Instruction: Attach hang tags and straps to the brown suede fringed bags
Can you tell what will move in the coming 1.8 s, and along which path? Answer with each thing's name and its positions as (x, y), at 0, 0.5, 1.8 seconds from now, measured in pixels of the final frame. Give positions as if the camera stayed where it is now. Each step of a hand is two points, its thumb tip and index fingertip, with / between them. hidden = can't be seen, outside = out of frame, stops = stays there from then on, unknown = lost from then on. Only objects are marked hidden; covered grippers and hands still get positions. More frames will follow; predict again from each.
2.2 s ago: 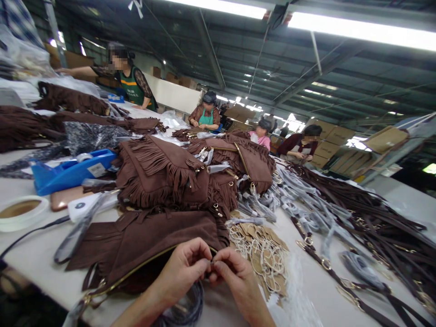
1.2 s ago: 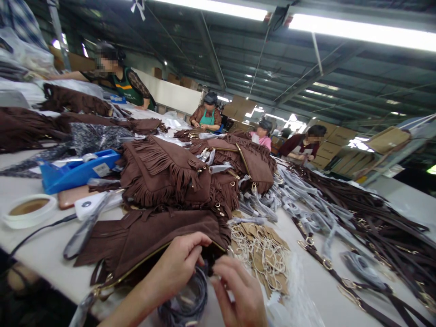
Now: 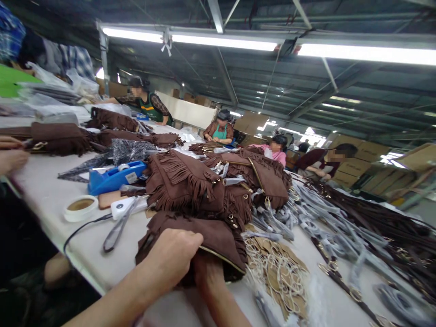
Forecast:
left hand: (184, 243)/(193, 251) (164, 267)/(186, 248) (126, 272)/(133, 268)
right hand: (195, 253)/(187, 247) (236, 279)/(225, 270) (218, 283)/(210, 284)

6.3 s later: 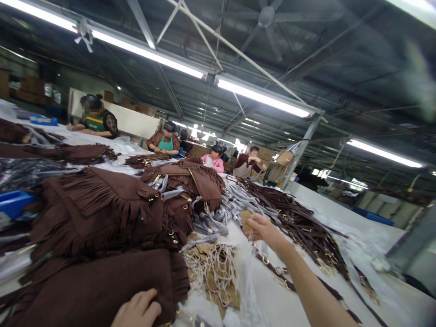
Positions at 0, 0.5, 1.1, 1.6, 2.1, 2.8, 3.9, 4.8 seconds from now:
kraft paper hang tag: (246, 221) (241, 220) (253, 228) (249, 216) (241, 210) (251, 199) (209, 221) hidden
right hand: (249, 215)/(252, 217) (239, 218)/(239, 220) (247, 223)/(246, 222) (244, 217)/(242, 216) (237, 213)/(236, 213) (247, 202)/(244, 201) (208, 230)/(209, 230) unknown

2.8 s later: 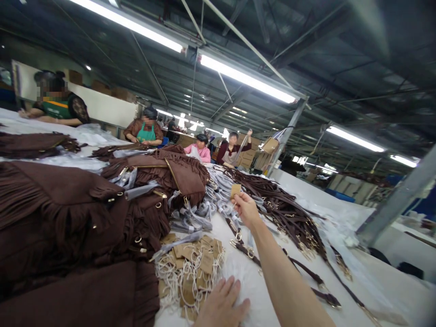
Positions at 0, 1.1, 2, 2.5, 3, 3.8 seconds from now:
brown suede fringed bag: (82, 298) (82, 298) (82, 298) (82, 298) (82, 298) outside
kraft paper hang tag: (235, 191) (174, 230) hidden hidden hidden hidden
left hand: outside/(248, 303) (170, 314)/(176, 289) unknown
right hand: (230, 194)/(228, 193) (170, 245)/(176, 241) unknown

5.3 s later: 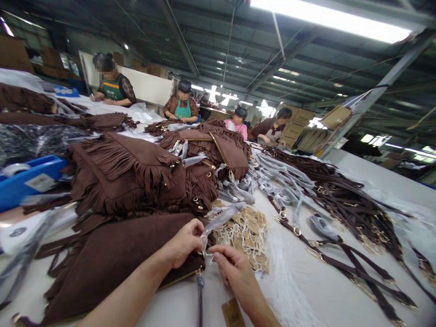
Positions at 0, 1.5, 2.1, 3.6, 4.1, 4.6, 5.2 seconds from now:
brown suede fringed bag: (123, 259) (115, 259) (116, 259) (114, 266) (115, 268) (101, 272) (106, 269)
kraft paper hang tag: (233, 314) (232, 314) (231, 315) (227, 315) (229, 311) (213, 290) (214, 284)
thin clear plastic tag fastener: (208, 255) (203, 262) (200, 259) hidden (205, 265) (195, 250) (199, 248)
left hand: (201, 250)/(204, 233) (201, 252)/(204, 259) (198, 251)/(204, 255) (196, 258)/(202, 266) (190, 247)/(193, 251) (191, 243)/(190, 247) (198, 256)/(201, 261)
right hand: (213, 252)/(210, 253) (206, 259)/(207, 265) (205, 259)/(205, 268) (202, 259)/(203, 266) (208, 272)/(206, 262) (198, 250)/(196, 258) (199, 245)/(201, 256)

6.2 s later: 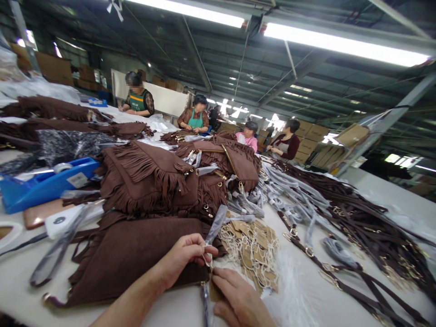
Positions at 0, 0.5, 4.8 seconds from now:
brown suede fringed bag: (138, 257) (138, 257) (147, 174)
kraft paper hang tag: (216, 291) hidden (184, 203)
left hand: (208, 251)/(203, 253) (202, 258)/(207, 254) (163, 237)/(170, 241)
right hand: (219, 306)/(209, 284) (229, 275)/(223, 282) (210, 284)/(196, 240)

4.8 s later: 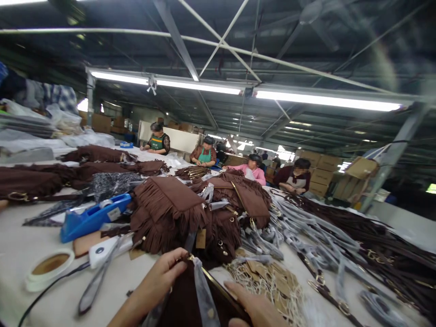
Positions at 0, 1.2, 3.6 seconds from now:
brown suede fringed bag: (194, 298) (183, 304) (188, 280)
left hand: (191, 264)/(195, 269) (191, 241)/(191, 246) outside
right hand: (232, 322)/(216, 272) (239, 326)/(226, 309) unknown

